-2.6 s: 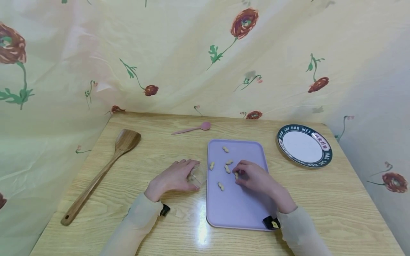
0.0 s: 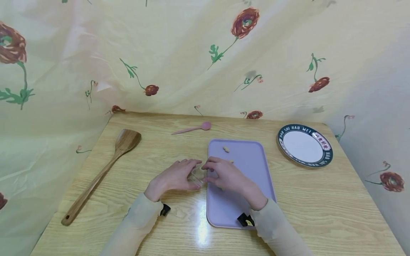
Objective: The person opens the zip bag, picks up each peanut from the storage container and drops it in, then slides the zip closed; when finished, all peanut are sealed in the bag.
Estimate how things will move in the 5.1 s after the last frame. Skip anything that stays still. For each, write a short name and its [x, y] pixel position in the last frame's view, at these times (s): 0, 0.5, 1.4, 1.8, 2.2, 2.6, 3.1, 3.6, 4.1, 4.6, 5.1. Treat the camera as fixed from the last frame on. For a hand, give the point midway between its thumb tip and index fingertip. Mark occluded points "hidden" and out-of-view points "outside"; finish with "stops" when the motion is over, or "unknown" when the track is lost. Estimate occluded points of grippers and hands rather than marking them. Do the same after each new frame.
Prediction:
peanut in shell: [226, 149] [226, 149] [226, 149] [226, 149] [226, 149] [226, 149] [227, 151] [221, 158] [207, 170] [203, 171] hidden
right hand: [209, 176] [209, 176] [232, 151] [233, 150] [231, 150] [232, 150] [232, 153] [226, 159] [213, 171] [210, 173] [209, 174]

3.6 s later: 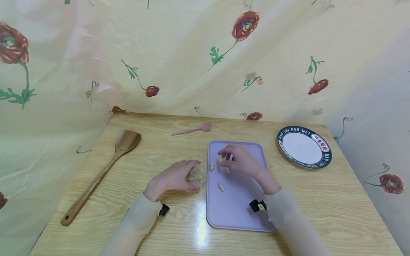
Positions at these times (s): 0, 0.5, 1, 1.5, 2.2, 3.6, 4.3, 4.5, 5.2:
peanut in shell: [220, 159] [207, 170] [203, 172] hidden hidden hidden hidden hidden hidden
peanut in shell: [230, 163] [230, 163] [230, 163] [230, 163] [230, 163] [229, 164] [229, 161] [223, 163] [205, 175]
right hand: [226, 160] [213, 172] [210, 174] [209, 175] [224, 163] [237, 164] [235, 161] [230, 163] [213, 175]

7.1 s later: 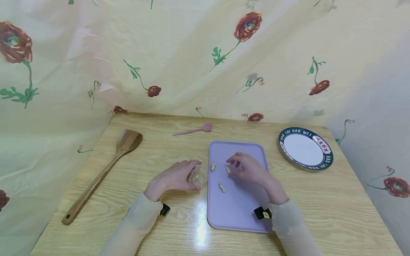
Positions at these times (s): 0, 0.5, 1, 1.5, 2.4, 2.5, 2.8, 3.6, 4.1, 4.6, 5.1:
peanut in shell: [228, 170] [228, 171] [229, 170] [226, 170] [206, 175] [205, 175] hidden hidden hidden hidden hidden
right hand: [235, 168] [234, 172] [234, 172] [232, 171] [212, 176] [211, 175] [211, 176] [218, 173] [227, 179] [227, 189] [227, 189]

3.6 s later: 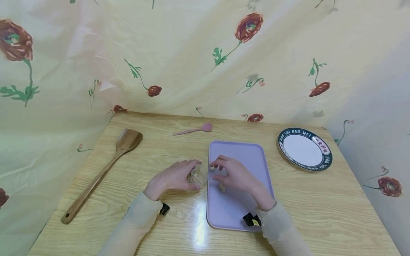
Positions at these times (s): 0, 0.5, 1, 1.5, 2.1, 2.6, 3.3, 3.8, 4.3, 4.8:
peanut in shell: [222, 188] [222, 188] [222, 187] [222, 187] [221, 184] [211, 173] [204, 173] hidden hidden hidden
right hand: [218, 173] [227, 179] [226, 189] [227, 189] [226, 186] [217, 174] [211, 175] [211, 175] [214, 172] [219, 167]

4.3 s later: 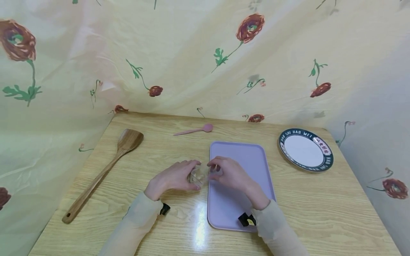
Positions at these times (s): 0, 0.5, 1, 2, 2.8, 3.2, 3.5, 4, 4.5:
peanut in shell: hidden [214, 166] [214, 167] [215, 166] [204, 172] hidden hidden hidden hidden
right hand: [215, 172] [220, 167] [219, 169] [220, 168] [209, 174] [210, 175] [210, 174] [214, 174] [209, 184]

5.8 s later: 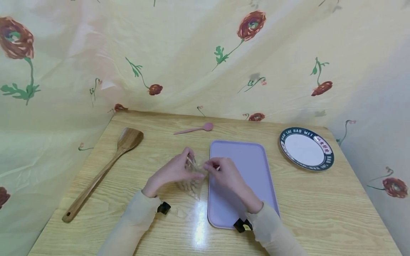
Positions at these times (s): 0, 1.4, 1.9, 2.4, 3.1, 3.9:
clear plastic zip bag: [192, 178] [197, 173] stops
left hand: [205, 167] [207, 157] [207, 157] [208, 157] [210, 157] [203, 156]
right hand: [211, 167] [213, 158] [214, 158] [214, 159] [213, 159] [215, 157]

